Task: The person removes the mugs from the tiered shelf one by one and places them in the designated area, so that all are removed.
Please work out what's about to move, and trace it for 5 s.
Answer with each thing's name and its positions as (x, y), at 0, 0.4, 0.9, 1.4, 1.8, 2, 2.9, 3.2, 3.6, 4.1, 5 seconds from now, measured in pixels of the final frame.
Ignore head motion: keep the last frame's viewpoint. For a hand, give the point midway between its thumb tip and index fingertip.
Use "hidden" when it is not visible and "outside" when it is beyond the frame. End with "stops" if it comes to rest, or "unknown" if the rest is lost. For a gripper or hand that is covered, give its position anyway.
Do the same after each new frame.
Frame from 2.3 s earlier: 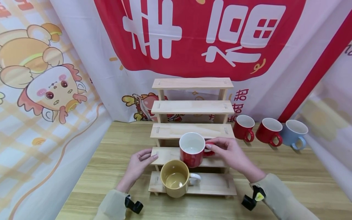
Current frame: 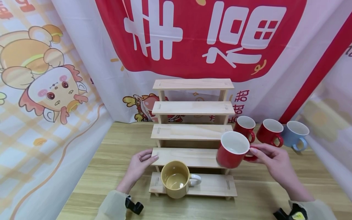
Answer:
red mug with white interior: (233, 150) (252, 147) (260, 146) (250, 151) (249, 152) (248, 153) stops
right hand: (247, 147) (266, 148) (271, 148) (260, 151) (256, 154) (254, 158) (263, 140) (250, 135) (221, 148) (196, 171) (187, 176)

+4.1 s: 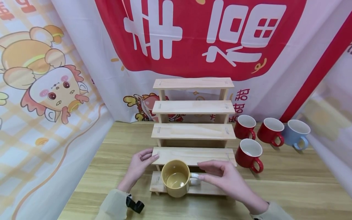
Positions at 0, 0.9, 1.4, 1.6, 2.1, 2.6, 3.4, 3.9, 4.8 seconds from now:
yellow mug with white handle: (176, 178) (176, 179) (177, 179) (177, 179) (179, 178) (188, 182) (238, 173) (275, 150) (298, 134)
right hand: (196, 170) (188, 175) (189, 175) (190, 175) (191, 176) (201, 178) (256, 170) (295, 153) (314, 141)

